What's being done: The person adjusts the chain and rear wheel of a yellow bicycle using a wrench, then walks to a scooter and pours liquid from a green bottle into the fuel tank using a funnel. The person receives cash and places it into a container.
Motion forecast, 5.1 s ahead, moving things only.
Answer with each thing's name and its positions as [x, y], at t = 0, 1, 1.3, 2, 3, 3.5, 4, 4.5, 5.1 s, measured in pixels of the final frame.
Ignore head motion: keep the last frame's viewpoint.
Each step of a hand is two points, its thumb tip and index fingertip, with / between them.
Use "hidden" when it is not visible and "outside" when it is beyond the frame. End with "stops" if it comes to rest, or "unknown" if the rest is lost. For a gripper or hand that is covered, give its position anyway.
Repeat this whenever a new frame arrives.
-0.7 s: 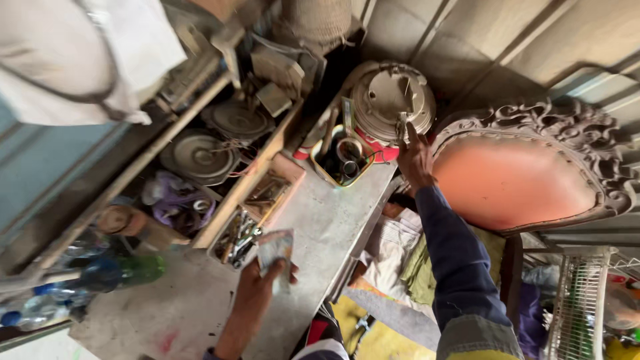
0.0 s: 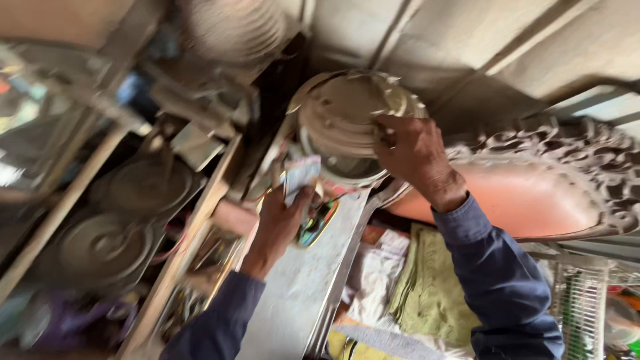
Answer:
folded banknotes: [300, 177] [301, 121] [300, 120] [301, 123] [306, 131] [307, 127] [333, 153] [291, 195] [291, 229]
dusty round rice cooker lid: [355, 115] [361, 114] [361, 115] [365, 115] [369, 123] [371, 119] [360, 128] stops
left hand: [310, 188]/[315, 187] [316, 126]/[328, 134] [317, 124]/[329, 130] [317, 129]/[329, 137] [319, 137]/[330, 133] [318, 136]/[329, 129] [332, 163]/[341, 167] [287, 203]/[284, 207] [288, 235]/[283, 230]
right hand: [380, 140]/[376, 116] [339, 145]/[331, 128] [339, 145]/[332, 129] [347, 144]/[341, 130] [383, 147]/[381, 138] [374, 147]/[373, 141] [351, 223]/[345, 216] [335, 248]/[322, 219] [330, 260]/[314, 229]

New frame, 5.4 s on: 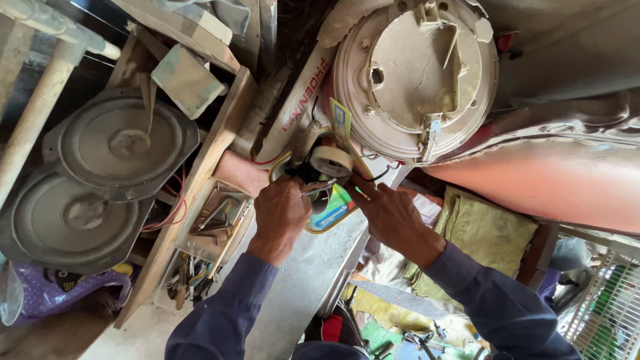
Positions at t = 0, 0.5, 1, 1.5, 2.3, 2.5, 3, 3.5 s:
folded banknotes: [316, 187] [287, 174] [289, 178] [311, 184] [200, 324] outside outside outside
maroon sandpaper roll: [318, 201] [316, 188] [317, 191] [330, 198] [333, 206] [333, 206] [333, 206] hidden
left hand: [299, 194]/[299, 193] [292, 184]/[286, 174] [292, 185]/[283, 181] [323, 195]/[310, 180] [212, 332]/[218, 323] outside outside outside
right hand: [375, 210]/[347, 182] [373, 205]/[340, 174] [366, 205]/[346, 182] [355, 204]/[347, 188] [289, 291]/[288, 277] [245, 354]/[242, 340] outside outside

